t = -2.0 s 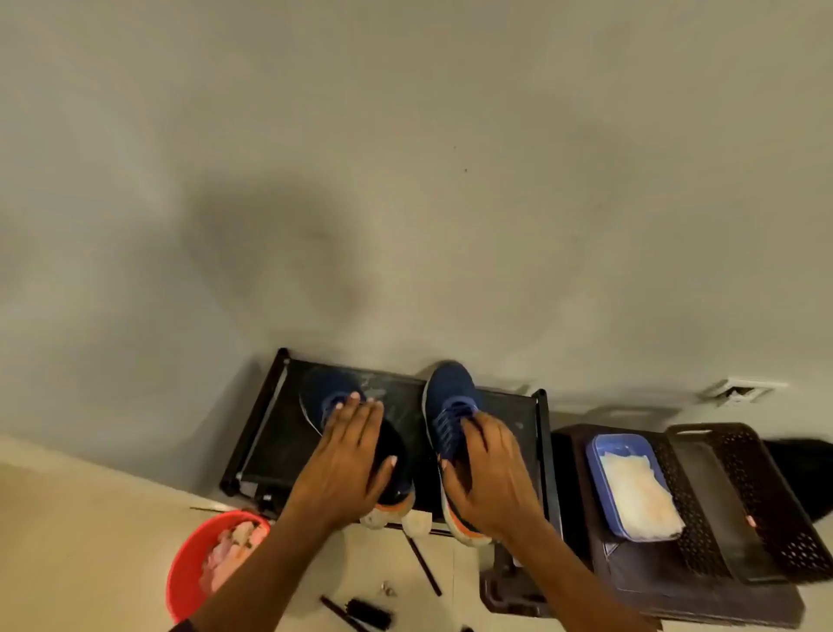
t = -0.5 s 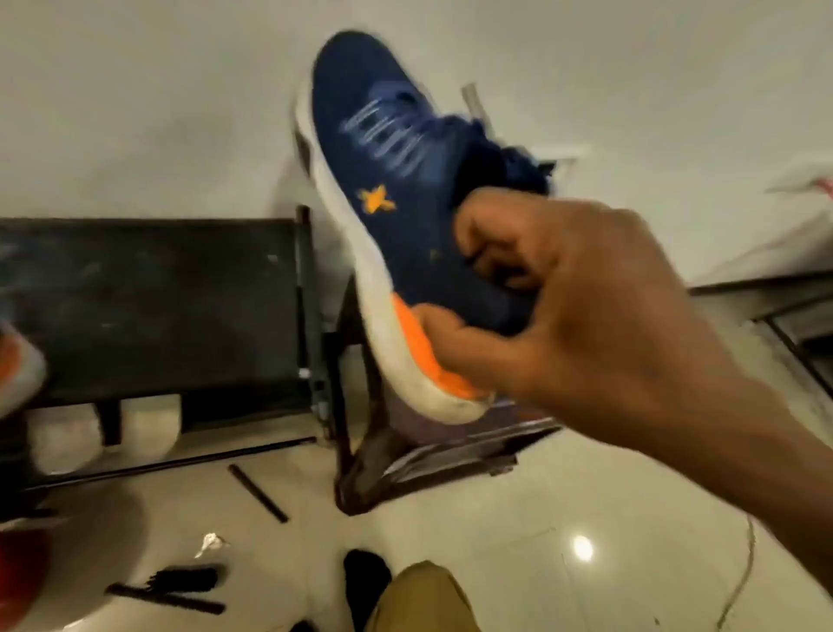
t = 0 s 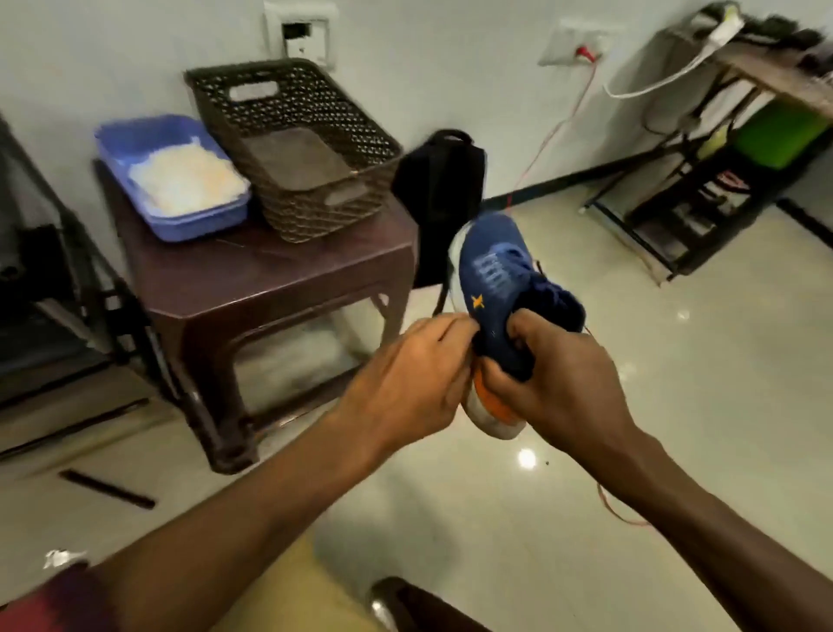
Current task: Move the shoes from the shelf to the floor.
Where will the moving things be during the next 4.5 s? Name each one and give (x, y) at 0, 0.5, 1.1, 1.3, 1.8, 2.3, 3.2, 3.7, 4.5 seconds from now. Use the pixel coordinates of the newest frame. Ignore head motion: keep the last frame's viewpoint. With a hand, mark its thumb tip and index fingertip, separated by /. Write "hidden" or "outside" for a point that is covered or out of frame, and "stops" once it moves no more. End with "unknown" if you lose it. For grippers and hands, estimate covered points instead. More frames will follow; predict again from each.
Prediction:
navy sneaker with orange heel: (504, 317) (495, 445) (471, 470) stops
navy sneaker with orange heel: outside outside outside outside outside outside (571, 221) (458, 417) (436, 461)
left hand: (466, 366)/(472, 343) (481, 485)/(490, 451) (486, 472)/(486, 438) (483, 384)/(490, 336) unknown
right hand: (482, 368)/(514, 356) (492, 460)/(503, 446) (488, 437)/(484, 438) (500, 356)/(495, 344) unknown

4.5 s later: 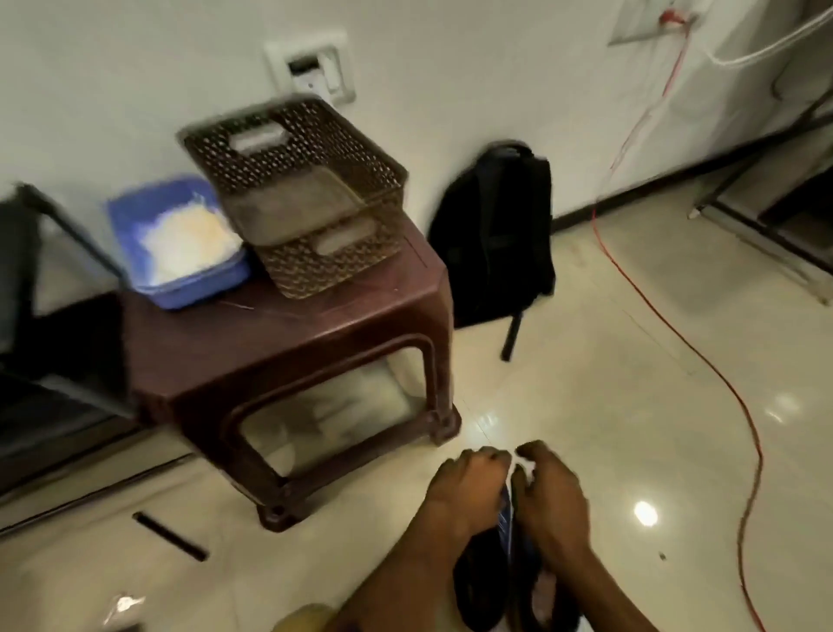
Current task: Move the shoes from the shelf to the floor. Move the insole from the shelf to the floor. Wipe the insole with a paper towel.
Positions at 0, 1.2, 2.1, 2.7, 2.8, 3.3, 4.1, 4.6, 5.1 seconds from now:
left hand: (498, 491)/(504, 459) outside unknown
right hand: (521, 472)/(518, 462) outside outside outside outside outside unknown

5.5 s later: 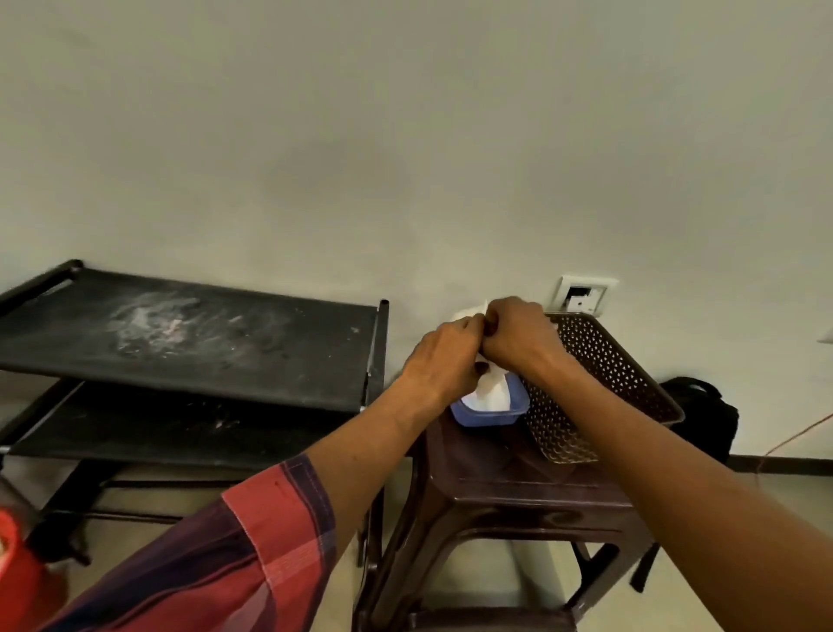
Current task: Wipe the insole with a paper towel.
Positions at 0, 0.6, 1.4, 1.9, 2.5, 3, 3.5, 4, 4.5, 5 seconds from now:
white paper towel: (484, 365) outside hidden outside outside hidden hidden hidden hidden hidden
left hand: (482, 366)/(482, 332) outside unknown
right hand: (487, 339)/(491, 337) outside unknown

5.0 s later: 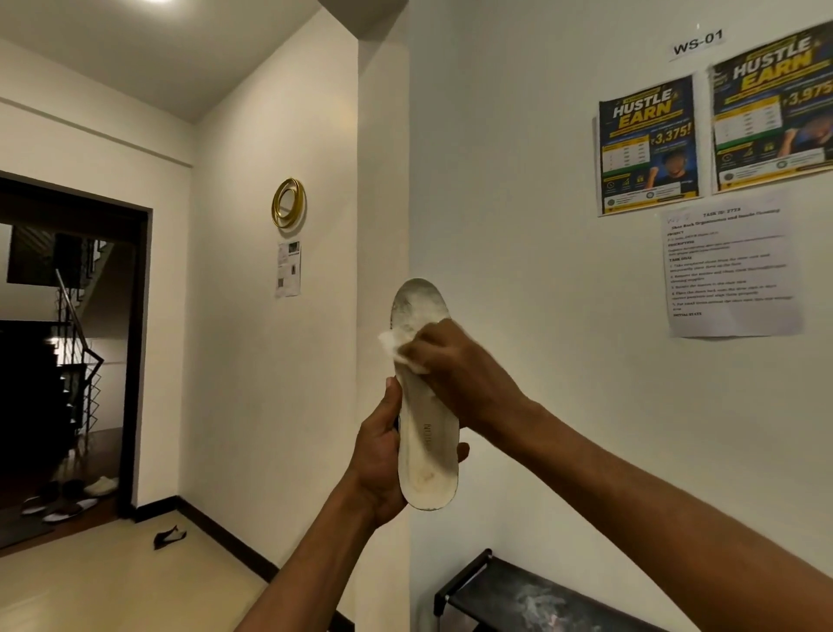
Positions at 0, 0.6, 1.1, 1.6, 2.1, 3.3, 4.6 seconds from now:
white insole with light grey toe: (426, 397) (431, 382) (450, 379) (441, 374) (432, 360) (425, 349) (430, 343)
white paper towel: (397, 347) (406, 326) (424, 289) (447, 297) (439, 332) (440, 422) (465, 447)
left hand: (397, 379)/(441, 381) (404, 363)/(447, 363) (422, 358)/(469, 365) (412, 357)/(460, 360) (403, 350)/(444, 344) (396, 342)/(447, 348) (409, 332)/(455, 336)
right hand: (415, 377)/(405, 350) (415, 348)/(408, 330) (443, 303)/(438, 292) (455, 319)/(452, 308) (448, 349)/(441, 334) (442, 438)/(429, 418) (452, 464)/(444, 434)

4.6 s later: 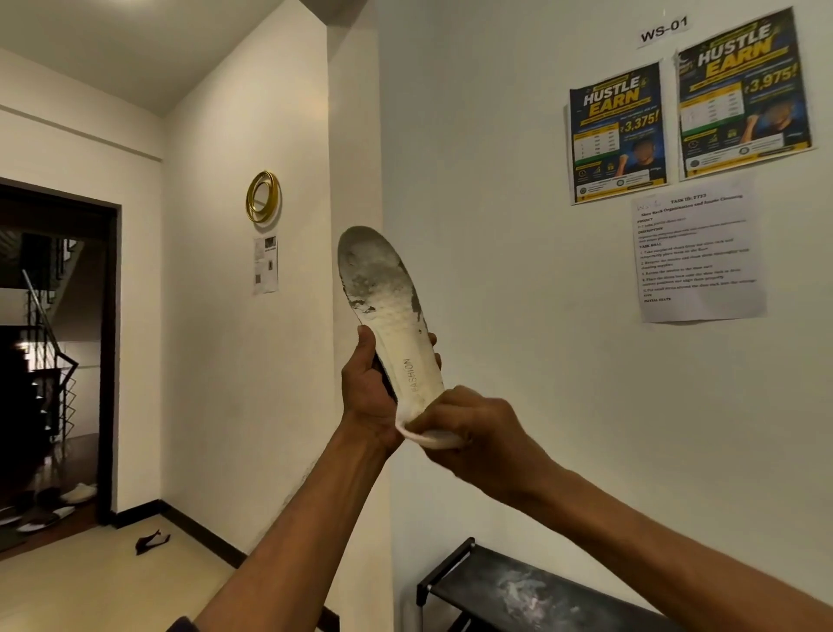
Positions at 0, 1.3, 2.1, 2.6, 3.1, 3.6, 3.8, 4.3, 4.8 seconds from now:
white insole with light grey toe: (396, 334) (424, 311) (450, 337) (461, 345) (457, 353) (458, 362) (454, 358) (445, 346) (428, 330)
white paper towel: (428, 437) (431, 378) (443, 298) (464, 250) (443, 243) (439, 257) (419, 273) (416, 304) (436, 356)
left hand: (372, 323)/(421, 326) (397, 316)/(442, 317) (428, 322)/(464, 317) (442, 323)/(486, 326) (439, 331)/(486, 335) (439, 335)/(487, 342) (435, 333)/(480, 339) (423, 326)/(465, 327) (406, 324)/(447, 320)
right hand: (416, 455)/(407, 424) (419, 388)/(417, 372) (439, 315)/(436, 301) (458, 264)/(458, 249) (450, 259)/(445, 242) (441, 267)/(438, 251) (428, 294)/(426, 273) (423, 322)/(417, 304) (417, 354)/(412, 341)

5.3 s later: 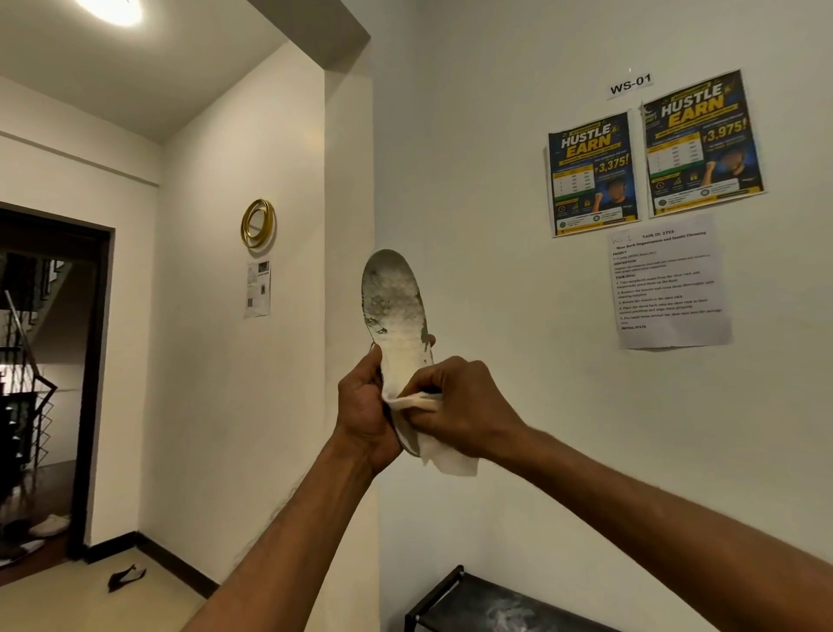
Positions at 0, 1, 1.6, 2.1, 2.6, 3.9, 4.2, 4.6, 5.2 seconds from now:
white insole with light grey toe: (401, 352) (391, 350) (406, 354) (432, 358) (452, 370) (428, 366) (421, 362) (412, 351) (399, 343)
white paper towel: (431, 424) (439, 469) (440, 393) (452, 348) (465, 299) (416, 335) (421, 353) (420, 400) (435, 425)
left hand: (381, 345)/(422, 342) (373, 341)/(415, 333) (390, 349)/(432, 342) (412, 347)/(454, 343) (437, 349)/(485, 359) (407, 346)/(447, 347) (402, 346)/(440, 342) (397, 349)/(433, 360) (378, 335)/(420, 333)
right hand: (401, 409)/(399, 400) (410, 457)/(409, 435) (427, 383)/(423, 378) (445, 345)/(443, 336) (456, 301)/(458, 291) (403, 326)/(403, 316) (408, 340)/(409, 333) (396, 379)/(398, 375) (407, 407)/(408, 398)

